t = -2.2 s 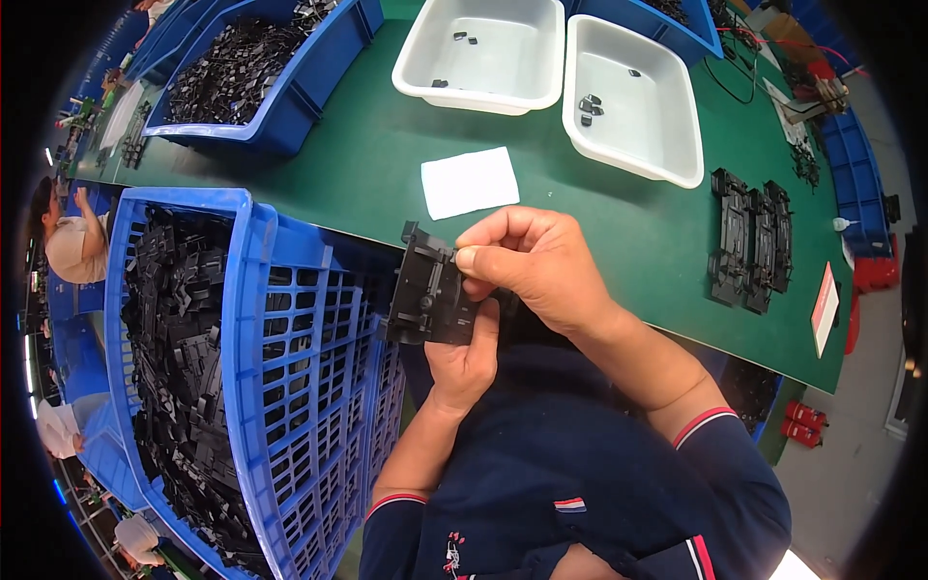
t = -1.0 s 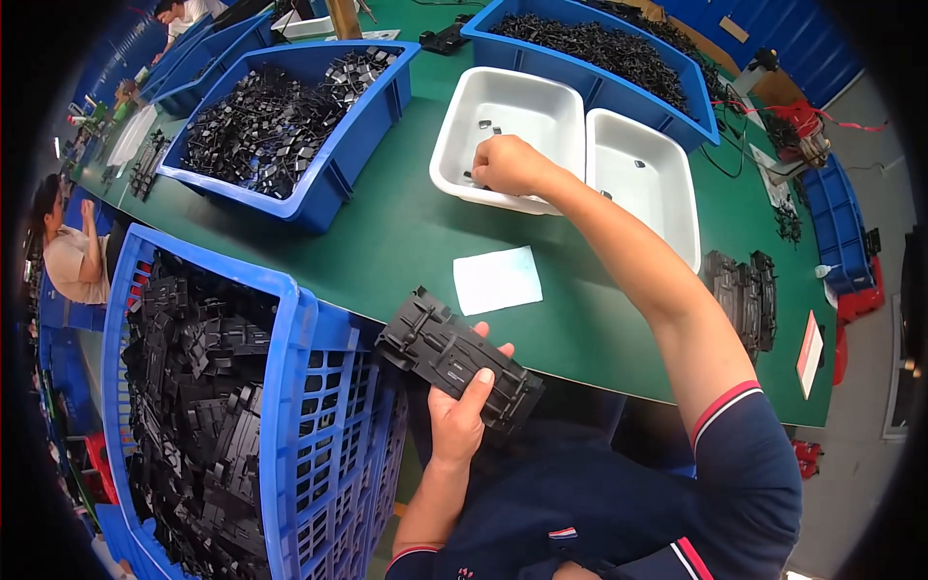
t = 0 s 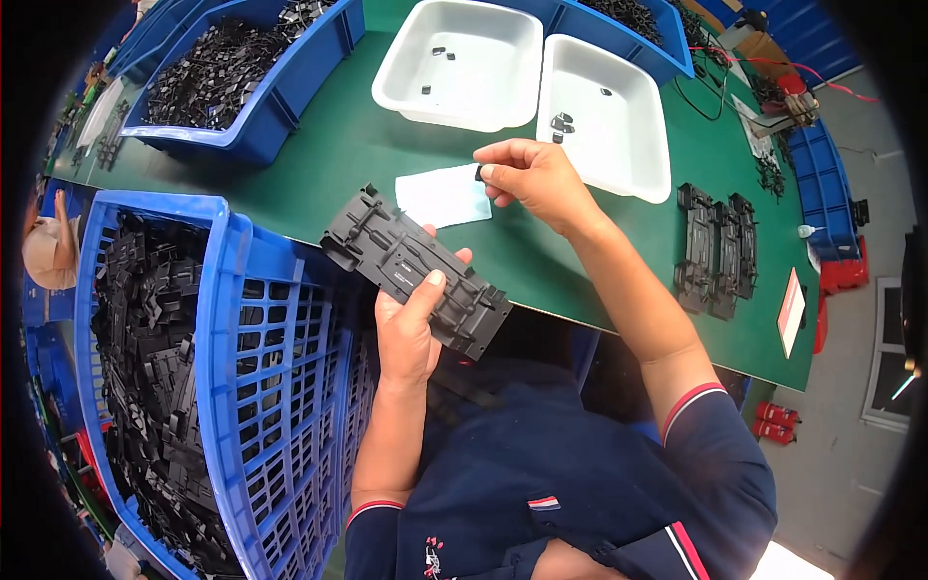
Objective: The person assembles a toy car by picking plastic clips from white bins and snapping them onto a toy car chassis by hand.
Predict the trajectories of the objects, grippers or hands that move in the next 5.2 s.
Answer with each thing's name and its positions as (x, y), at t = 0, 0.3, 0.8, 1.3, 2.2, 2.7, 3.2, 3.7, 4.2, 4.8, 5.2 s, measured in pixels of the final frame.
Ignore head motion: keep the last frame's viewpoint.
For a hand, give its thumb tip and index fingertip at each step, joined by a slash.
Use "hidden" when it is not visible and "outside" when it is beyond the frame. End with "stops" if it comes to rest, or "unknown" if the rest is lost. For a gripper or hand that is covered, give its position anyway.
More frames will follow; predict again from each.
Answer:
black toy car chassis: (415, 273) (420, 270) (425, 268) (425, 267) (374, 294) (382, 295) (385, 294) (390, 297) (390, 297) (383, 288) (391, 295)
small black plastic clip: (480, 173) (478, 176) (466, 178) (484, 161) (387, 337) (386, 344) (389, 344) (392, 344) (391, 345) (394, 337) (401, 344)
left hand: (438, 274)/(422, 232) (439, 269)/(426, 228) (443, 270)/(430, 226) (444, 266)/(431, 226) (433, 312)/(402, 262) (409, 306)/(404, 257) (391, 311)/(401, 260) (396, 312)/(397, 265) (398, 314)/(403, 268) (448, 323)/(406, 272) (427, 326)/(413, 272)
right hand: (484, 170)/(477, 160) (482, 173)/(477, 171) (477, 181)/(471, 174) (492, 159)/(487, 149) (398, 336)/(395, 323) (400, 344)/(399, 333) (402, 340)/(400, 330) (402, 340)/(404, 334) (405, 343)/(402, 334) (407, 331)/(400, 327) (413, 332)/(416, 352)

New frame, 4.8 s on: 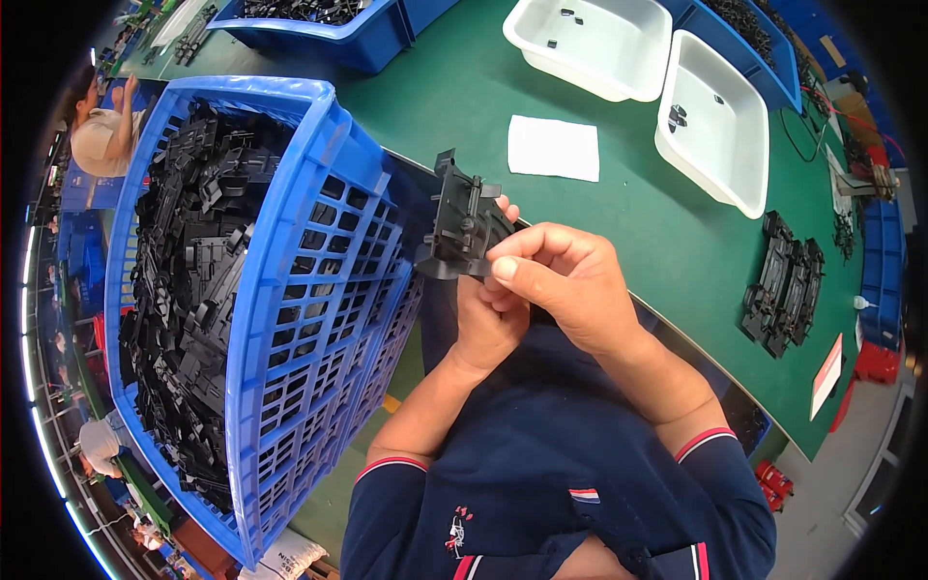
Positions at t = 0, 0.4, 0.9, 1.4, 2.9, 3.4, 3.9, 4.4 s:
black toy car chassis: (467, 225) (475, 233) (477, 232) (565, 253) (767, 283) stops
small black plastic clip: hidden hidden hidden hidden hidden hidden (708, 115) (763, 165)
left hand: (533, 272)/(502, 210) (516, 267)/(511, 212) (520, 291)/(508, 246) (589, 285)/(593, 229) (579, 355)/(590, 312) (253, 447)/(236, 393) (213, 238)/(204, 221) (197, 170)/(192, 168)
right hand: (504, 263)/(493, 259) (508, 266)/(503, 289) (504, 267)/(497, 280) (652, 266)/(641, 253) (774, 188)/(770, 176) (691, 116)/(691, 113) (715, 121)/(717, 124) (765, 167)/(760, 155)

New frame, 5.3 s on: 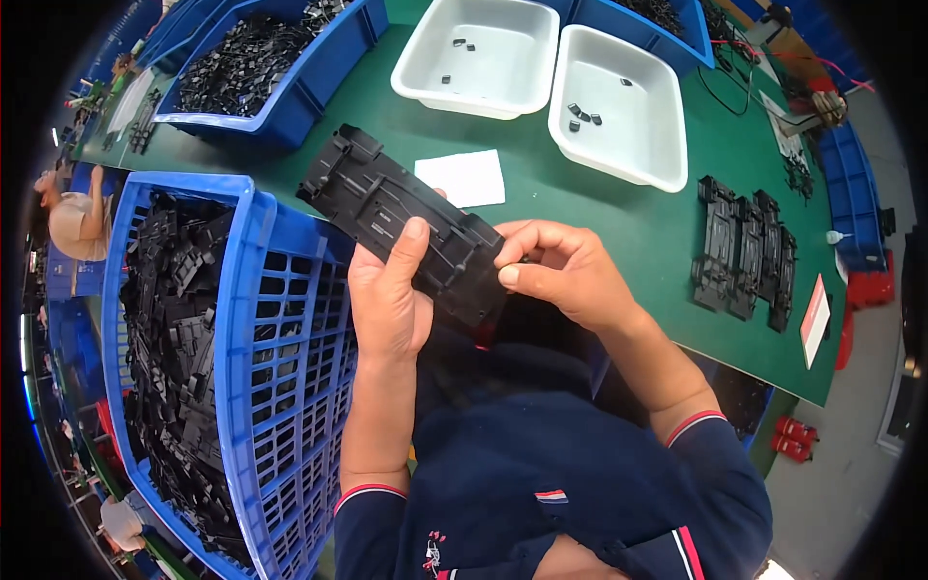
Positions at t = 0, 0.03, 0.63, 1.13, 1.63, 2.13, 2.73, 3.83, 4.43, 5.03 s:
black toy car chassis: (406, 229) (404, 231) (418, 250) (441, 242) (428, 236) (415, 229) (396, 228) (392, 228) (390, 226) (397, 237)
small black plastic clip: (500, 267) (503, 266) (507, 174) (491, 168) (488, 172) (503, 213) (514, 247) (508, 243) hidden hidden
left hand: (414, 220)/(411, 189) (416, 223)/(410, 191) (416, 249)/(414, 216) (447, 243)/(449, 214) unknown
right hand: (505, 269)/(501, 256) (510, 263)/(508, 250) (512, 184)/(505, 172) (503, 168)/(496, 161) (494, 167)/(501, 157) (524, 216)/(514, 205) (524, 260)/(524, 247) (529, 260)/(517, 244) (586, 107)/(587, 99) (537, 138)/(532, 128)

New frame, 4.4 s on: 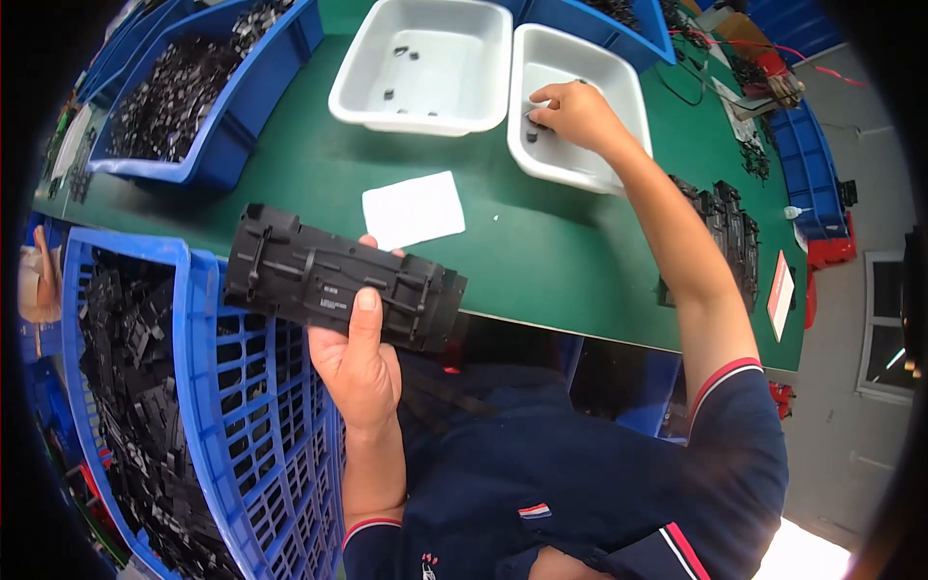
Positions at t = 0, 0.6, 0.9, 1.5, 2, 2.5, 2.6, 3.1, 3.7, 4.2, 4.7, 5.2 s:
black toy car chassis: (345, 280) (354, 288) (370, 291) (378, 287) (352, 282) (355, 270) (358, 268) (357, 264) (355, 254) (391, 283) (380, 278) (403, 277)
small black plastic clip: hidden (489, 158) (427, 202) (428, 190) (452, 256) (472, 336) (472, 334) (469, 329) (462, 316) hidden hidden hidden
small black plastic clip: (389, 96) (389, 96) (389, 96) (389, 96) (389, 96) (389, 96) (389, 96) (389, 96) (389, 96) (389, 96) (389, 73) (441, 187)
left hand: (368, 291)/(342, 246) (374, 295)/(356, 254) (383, 291)/(372, 257) (389, 286)/(387, 259) (370, 285)/(355, 247) (391, 271)/(372, 227) (398, 269)/(378, 224) (402, 267)/(383, 224) (406, 263)/(386, 218) (408, 292)/(399, 255) (401, 286)/(395, 247) (420, 278)/(416, 250)
right hand: (540, 111)/(540, 102) (498, 159)/(490, 146) (436, 199)/(433, 191) (439, 188)/(433, 182) (474, 264)/(458, 261) (493, 338)/(480, 347) (494, 338)/(479, 345) (487, 336)/(479, 335) (488, 328)/(472, 325) (419, 87)/(417, 81) (399, 75)/(403, 73) (451, 188)/(445, 180)

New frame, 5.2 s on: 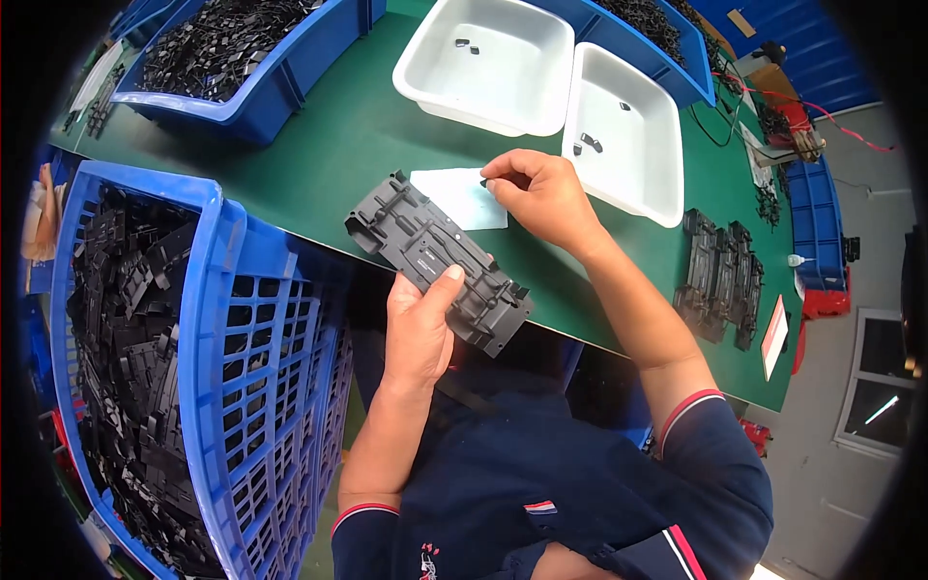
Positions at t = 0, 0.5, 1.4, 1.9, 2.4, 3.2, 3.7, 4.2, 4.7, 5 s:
black toy car chassis: (439, 264) (439, 263) (464, 285) (473, 282) (477, 287) (457, 279) (422, 269) (419, 262) (442, 266) (441, 265)
small black plastic clip: (484, 183) (483, 183) (519, 266) (526, 262) (526, 261) (480, 237) hidden hidden hidden hidden
small black plastic clip: (474, 49) (474, 49) (474, 49) (474, 49) (474, 49) (474, 49) (475, 55) (498, 119) (483, 186) (484, 184)
left hand: (458, 267)/(456, 239) (456, 266)/(456, 238) (506, 331)/(506, 292) (518, 330)/(519, 298) (519, 328)/(525, 303) (494, 314)/(487, 276) (454, 296)/(444, 250) (445, 273)/(434, 231) (459, 270)/(456, 240) (458, 270)/(458, 242)
right hand: (497, 185)/(491, 176) (495, 183)/(491, 173) (534, 281)/(536, 277) (540, 278)/(545, 272) (541, 276)/(543, 271) (524, 252)/(523, 232) (485, 53)/(483, 50) (511, 118)/(509, 119) (493, 184)/(498, 185) (492, 181)/(501, 182)

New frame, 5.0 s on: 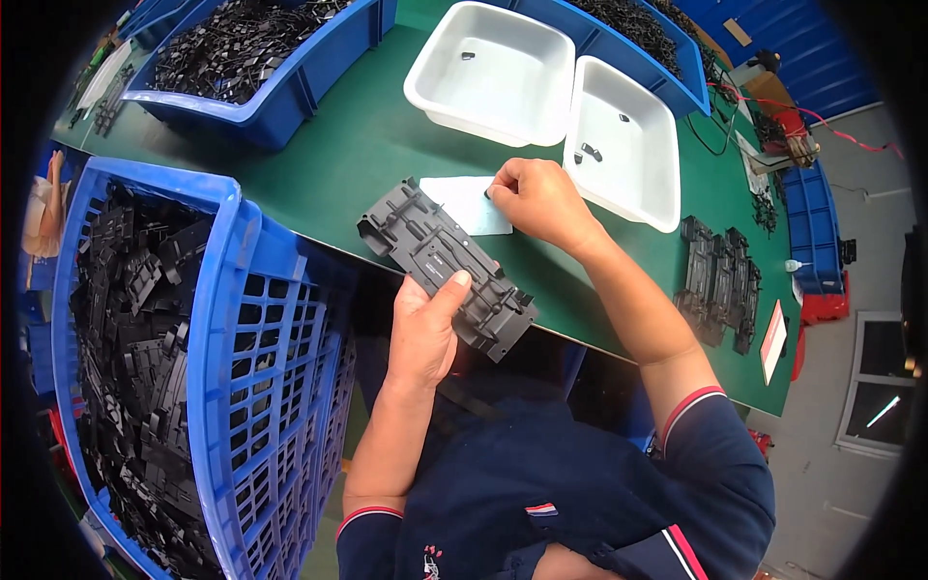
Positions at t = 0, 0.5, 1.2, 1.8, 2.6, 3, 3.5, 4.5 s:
black toy car chassis: (448, 270) (445, 244) (477, 262) (485, 259) (489, 264) (479, 260) (518, 307) (691, 302)
small black plastic clip: (489, 193) (465, 297) (492, 321) (494, 320) (499, 330) (488, 311) hidden hidden
left hand: (464, 274)/(464, 248) (492, 293)/(486, 263) (518, 327)/(514, 298) (517, 325)/(514, 297) (515, 331)/(515, 314) (518, 331)/(514, 295) (542, 334)/(539, 290) (615, 343)/(601, 291)
right hand: (496, 190)/(504, 191) (495, 290)/(482, 287) (522, 308)/(503, 319) (524, 306)/(506, 317) (519, 314)/(510, 322) (511, 313)/(521, 305) (563, 289)/(568, 266) (713, 300)/(701, 295)

